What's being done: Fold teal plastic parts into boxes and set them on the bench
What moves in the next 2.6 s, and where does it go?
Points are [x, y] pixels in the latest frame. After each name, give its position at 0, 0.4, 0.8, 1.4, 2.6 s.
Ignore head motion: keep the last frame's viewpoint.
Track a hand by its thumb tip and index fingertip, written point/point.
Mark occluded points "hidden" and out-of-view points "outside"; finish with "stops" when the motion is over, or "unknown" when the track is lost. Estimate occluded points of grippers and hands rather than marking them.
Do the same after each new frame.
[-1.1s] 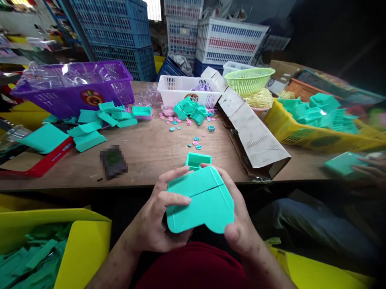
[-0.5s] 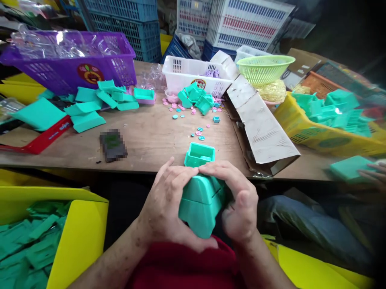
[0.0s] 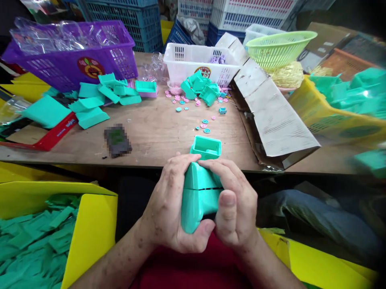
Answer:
teal plastic box: [200, 197] [201, 207] [198, 201] [202, 205] [202, 174]
left hand: [214, 225]/[202, 160] [206, 223]/[207, 171] [207, 214]/[205, 169] [185, 182]/[206, 166] [187, 213]/[180, 145]
right hand: [222, 194]/[199, 165] [228, 203]/[198, 172] [222, 188]/[195, 172] [223, 179]/[195, 161] [209, 196]/[213, 155]

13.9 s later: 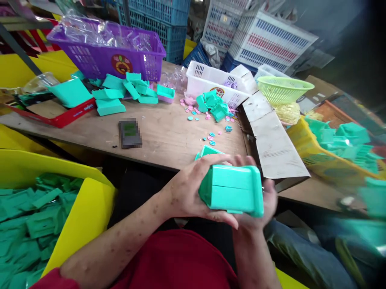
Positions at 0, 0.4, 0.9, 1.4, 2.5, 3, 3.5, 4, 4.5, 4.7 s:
teal plastic box: [232, 189] [234, 206] [221, 190] [228, 205] hidden hidden hidden [229, 204] [203, 186] [209, 174]
left hand: [238, 237]/[231, 161] [247, 243]/[239, 183] [238, 228]/[226, 163] [255, 270]/[243, 178] unknown
right hand: [281, 184]/[251, 156] [259, 205]/[242, 187] [206, 207]/[219, 170] [277, 200]/[232, 181] unknown

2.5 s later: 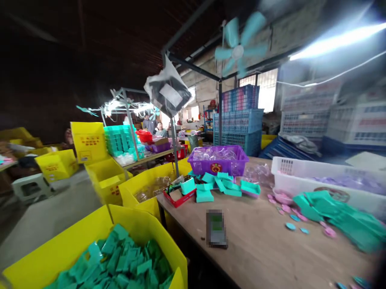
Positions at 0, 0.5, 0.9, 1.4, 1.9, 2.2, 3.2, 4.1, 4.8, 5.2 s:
teal plastic box shell: hidden hidden hidden hidden hidden hidden [207, 181] hidden outside outside
teal plastic box half: hidden hidden hidden hidden hidden hidden hidden [363, 224] outside outside

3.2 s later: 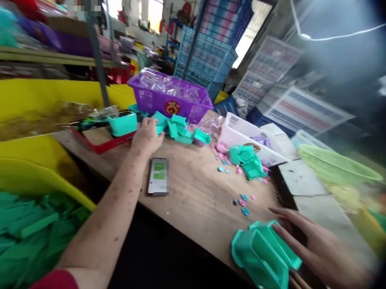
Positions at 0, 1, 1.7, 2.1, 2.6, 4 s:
teal plastic box shell: [158, 123] hidden outside outside outside outside
teal plastic box half: hidden [265, 169] outside outside outside outside
right hand: [274, 223]/[268, 212] [265, 164]/[266, 168] outside/[279, 270] outside/[265, 273] outside/[272, 256] outside/[294, 273]

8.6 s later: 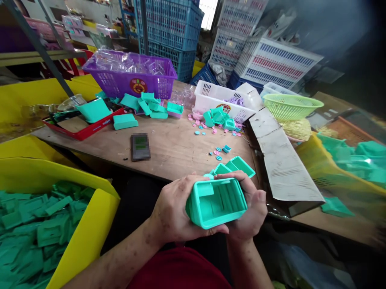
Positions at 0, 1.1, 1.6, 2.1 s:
teal plastic box: [221, 171] [227, 181] [231, 181] [231, 181]
teal plastic box shell: [217, 202] [207, 170] [203, 171] [203, 171]
left hand: [233, 239]/[209, 180] [211, 182]/[199, 161] [140, 114]/[135, 109] [128, 121]/[127, 110]
right hand: [265, 186]/[224, 181] [223, 177]/[223, 169] [223, 135]/[220, 135] [215, 118]/[218, 115]

